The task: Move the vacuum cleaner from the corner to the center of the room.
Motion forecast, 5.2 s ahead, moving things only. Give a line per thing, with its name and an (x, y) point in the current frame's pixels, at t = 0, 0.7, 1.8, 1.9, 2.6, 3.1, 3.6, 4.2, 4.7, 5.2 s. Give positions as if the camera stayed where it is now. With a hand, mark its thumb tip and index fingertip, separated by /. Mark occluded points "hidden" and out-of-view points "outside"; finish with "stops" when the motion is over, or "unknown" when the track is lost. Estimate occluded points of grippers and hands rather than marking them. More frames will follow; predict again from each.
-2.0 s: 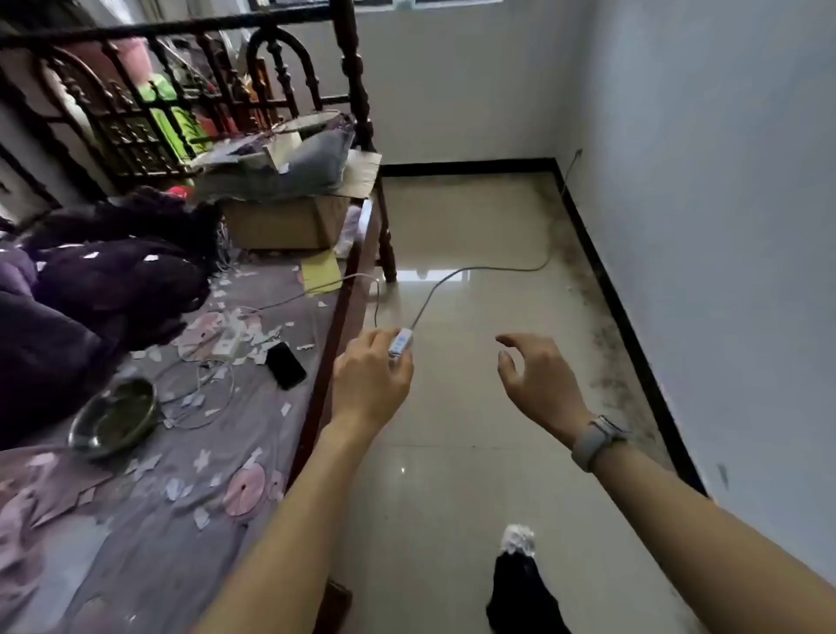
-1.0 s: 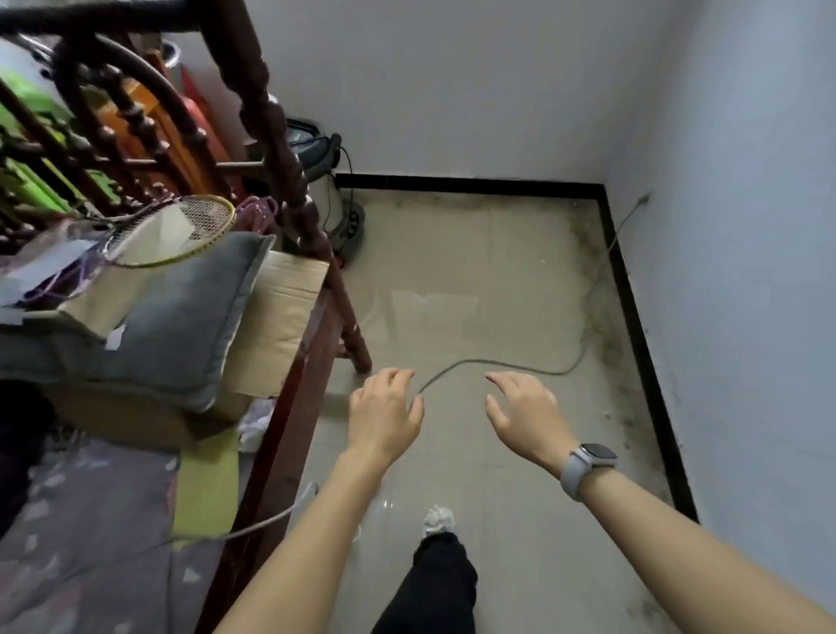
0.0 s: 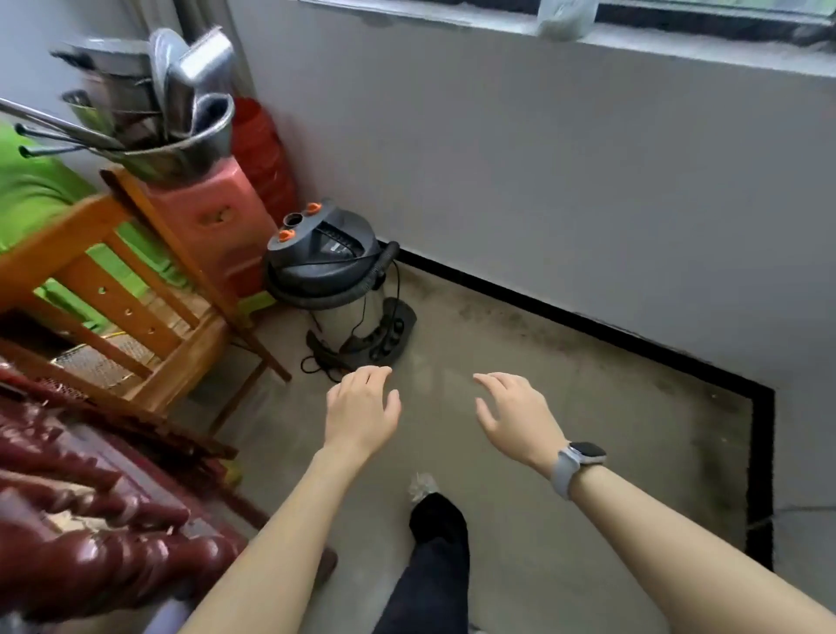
gray canister vacuum cleaner: (333, 277) (333, 277) (342, 277) (347, 285) (393, 353) (442, 398) (476, 507) outside outside outside
black power cord with plug: (317, 362) hidden hidden hidden hidden hidden hidden hidden (505, 607) outside
black ribbed vacuum hose with nozzle: (342, 295) (342, 295) (378, 302) (386, 309) (462, 364) (517, 380) (551, 463) (541, 567) outside outside
left hand: (392, 388)/(385, 364) (324, 236)/(316, 233) (321, 264)/(308, 258) (328, 275)/(315, 269) (403, 358)/(383, 357) (467, 403)/(456, 415) (513, 530)/(508, 567) outside outside outside
right hand: (478, 394)/(474, 368) (373, 215)/(370, 209) (339, 250)/(337, 234) (344, 259)/(342, 242) (406, 329)/(386, 311) (465, 373)/(436, 360) (502, 488)/(464, 487) outside outside outside

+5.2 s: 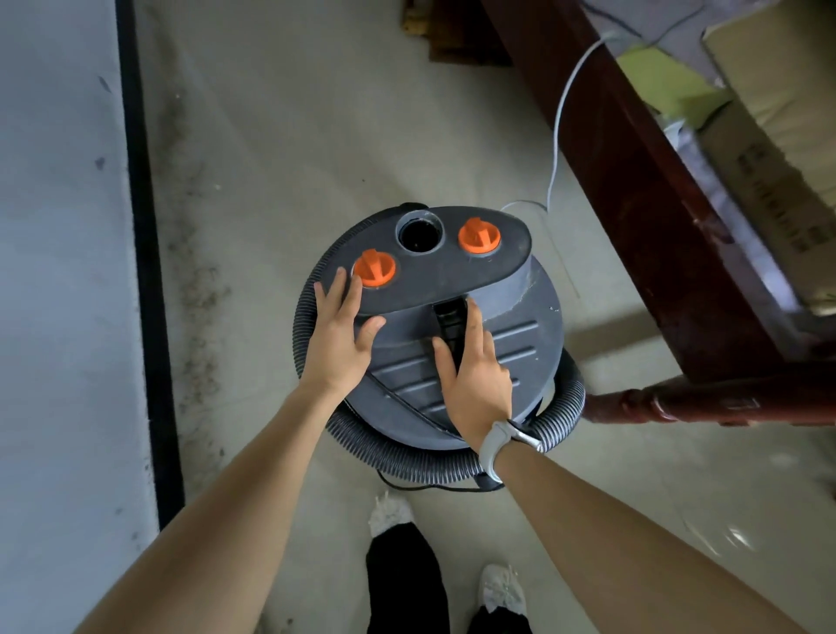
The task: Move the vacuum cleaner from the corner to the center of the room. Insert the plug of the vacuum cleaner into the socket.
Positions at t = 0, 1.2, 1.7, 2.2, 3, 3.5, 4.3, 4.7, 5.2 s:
gray canister vacuum cleaner: (438, 329) (418, 297) stops
black power cord with plug: (425, 486) (475, 395) (511, 276) (350, 203) (433, 76) (542, 105) outside outside outside
black ribbed vacuum hose with nozzle: (425, 468) (397, 437) stops
left hand: (378, 313)/(353, 269) (469, 407)/(455, 400) (469, 281)/(460, 281) (280, 215)/(271, 223) (361, 53)/(362, 52) (440, 89)/(436, 90) outside outside outside
right hand: (437, 337)/(473, 294) (497, 399)/(500, 391) (566, 255)/(565, 274) (418, 193)/(422, 199) (510, 103)/(515, 114) (634, 152)/(637, 158) (506, 29)/(511, 13) (287, 27)/(300, 20) outside

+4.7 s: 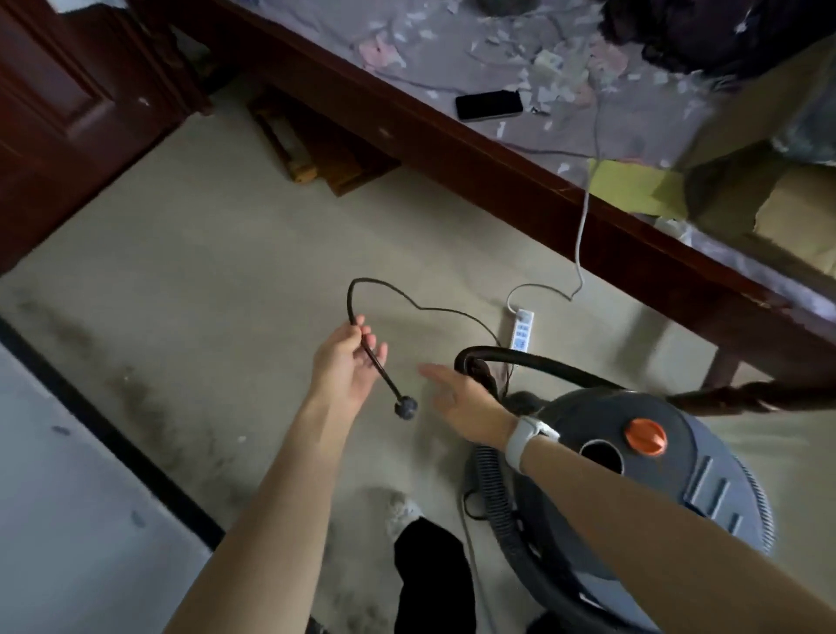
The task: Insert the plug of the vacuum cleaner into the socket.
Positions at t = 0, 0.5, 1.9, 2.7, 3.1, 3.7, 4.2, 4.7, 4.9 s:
black power cord with plug: (385, 376) (394, 264) (487, 311) (509, 337) (495, 319) (497, 311) (496, 312) (499, 310) (504, 308)
left hand: (362, 330)/(364, 321) (353, 255)/(328, 244) (464, 278)/(465, 285) (514, 312)/(523, 320) (497, 302)/(502, 305) (495, 306)/(507, 307) (494, 306)/(511, 304) (496, 304)/(511, 303) (502, 301)/(514, 301)
right hand: (432, 395)/(418, 368) (429, 276)/(428, 282) (466, 329)/(468, 335) (508, 341)/(510, 347) (497, 325)/(500, 328) (501, 319)/(502, 322) (497, 311)/(500, 313) (498, 311)/(501, 313) (505, 306)/(510, 310)

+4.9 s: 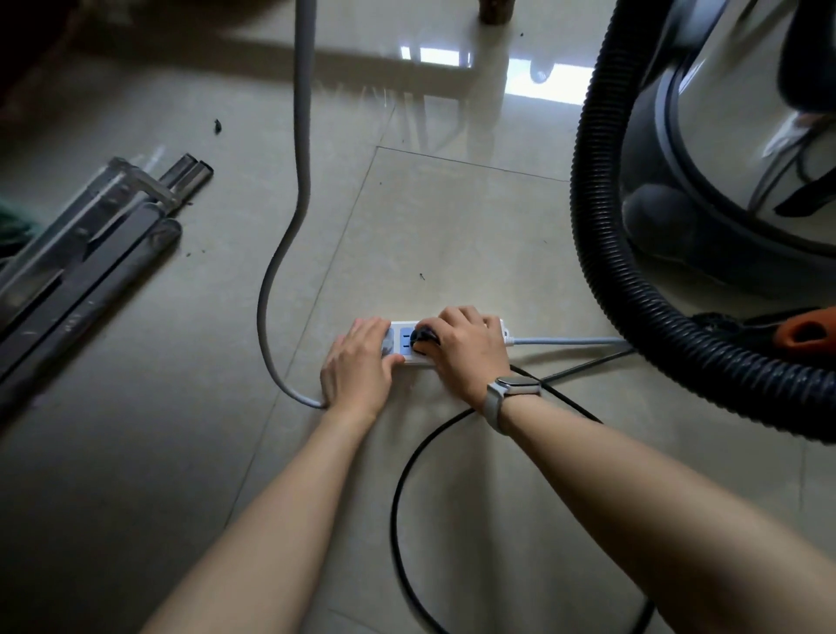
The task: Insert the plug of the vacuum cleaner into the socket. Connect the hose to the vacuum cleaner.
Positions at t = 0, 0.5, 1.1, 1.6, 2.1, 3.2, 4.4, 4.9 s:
black ribbed vacuum hose with nozzle: (660, 340) (660, 340) outside outside hidden hidden hidden hidden
left hand: (396, 350)/(386, 320) (476, 391)/(448, 350) unknown
right hand: (411, 337)/(415, 325) (531, 443)/(530, 383) unknown

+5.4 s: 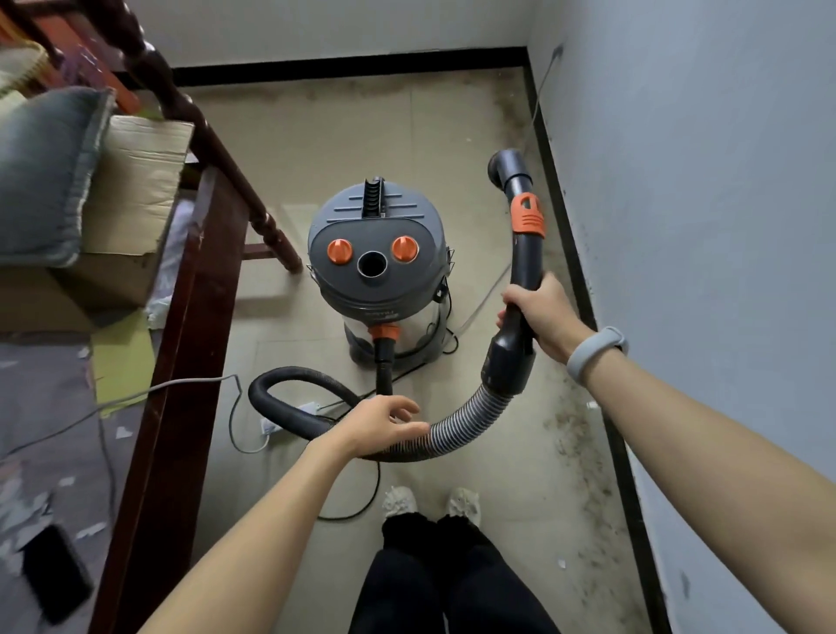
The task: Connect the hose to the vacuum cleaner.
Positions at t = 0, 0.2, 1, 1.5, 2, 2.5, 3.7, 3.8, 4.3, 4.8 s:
gray canister vacuum cleaner: (379, 265) (379, 265) (377, 257) (372, 258) (354, 228) (342, 202) (330, 184) stops
black ribbed vacuum hose with nozzle: (503, 373) (508, 385) (443, 292) (411, 280) (414, 221) (412, 174) (438, 140) (438, 144) (437, 116) outside
left hand: (428, 427)/(420, 412) (426, 394)/(417, 383) (384, 254)/(371, 209) (375, 250)/(363, 212) (372, 206)/(344, 179) (365, 160)/(326, 151) (428, 139)/(405, 147) (459, 148)/(428, 159) (456, 161)/(445, 162) outside
right hand: (502, 288)/(517, 284) (492, 287)/(507, 281) (441, 234)/(449, 233) (409, 231)/(418, 227) (395, 175)/(401, 171) (377, 134)/(379, 127) (412, 115)/(417, 109) (415, 115)/(423, 112) (416, 95)/(423, 95) outside

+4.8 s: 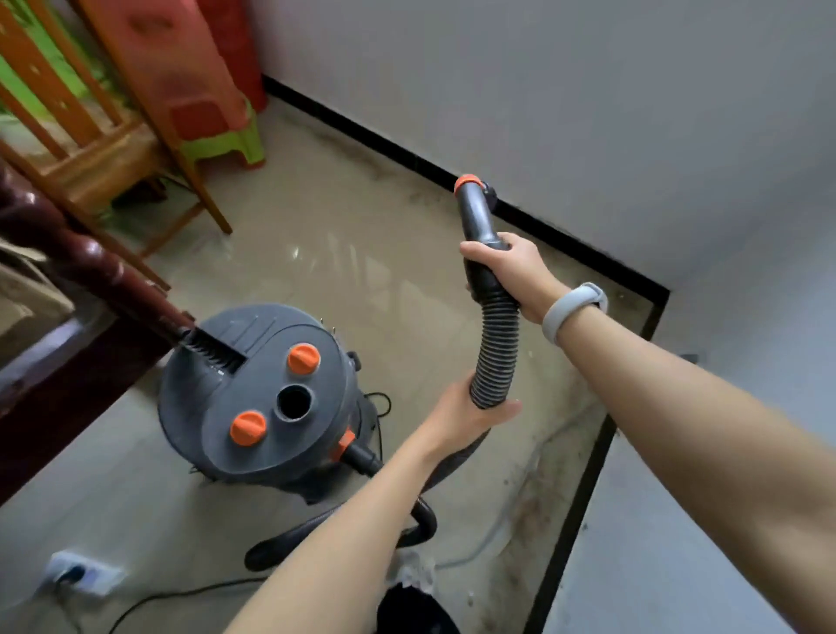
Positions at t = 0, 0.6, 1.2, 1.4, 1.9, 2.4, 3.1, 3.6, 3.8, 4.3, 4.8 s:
black ribbed vacuum hose with nozzle: (494, 290) outside (323, 135) (313, 176) (346, 229) (409, 258) (411, 270) (412, 277) (415, 285) (428, 272) (414, 138)
left hand: (517, 405)/(498, 399) (556, 156)/(530, 148) (382, 208)/(361, 207) (373, 237)/(353, 238) (393, 254)/(374, 256) (308, 298)/(310, 316) (302, 308)/(290, 323) (282, 368)/(288, 391) (288, 376)/(291, 396) (318, 340)/(298, 366) (432, 138)/(423, 156)
right hand: (457, 248)/(471, 250) outside (278, 104)/(281, 87) (272, 158)/(278, 148) (270, 193)/(278, 196) (327, 255)/(334, 250) (333, 263)/(340, 258) (330, 275)/(338, 269) (330, 280)/(337, 274) (345, 253)/(355, 250) (360, 92)/(376, 99)

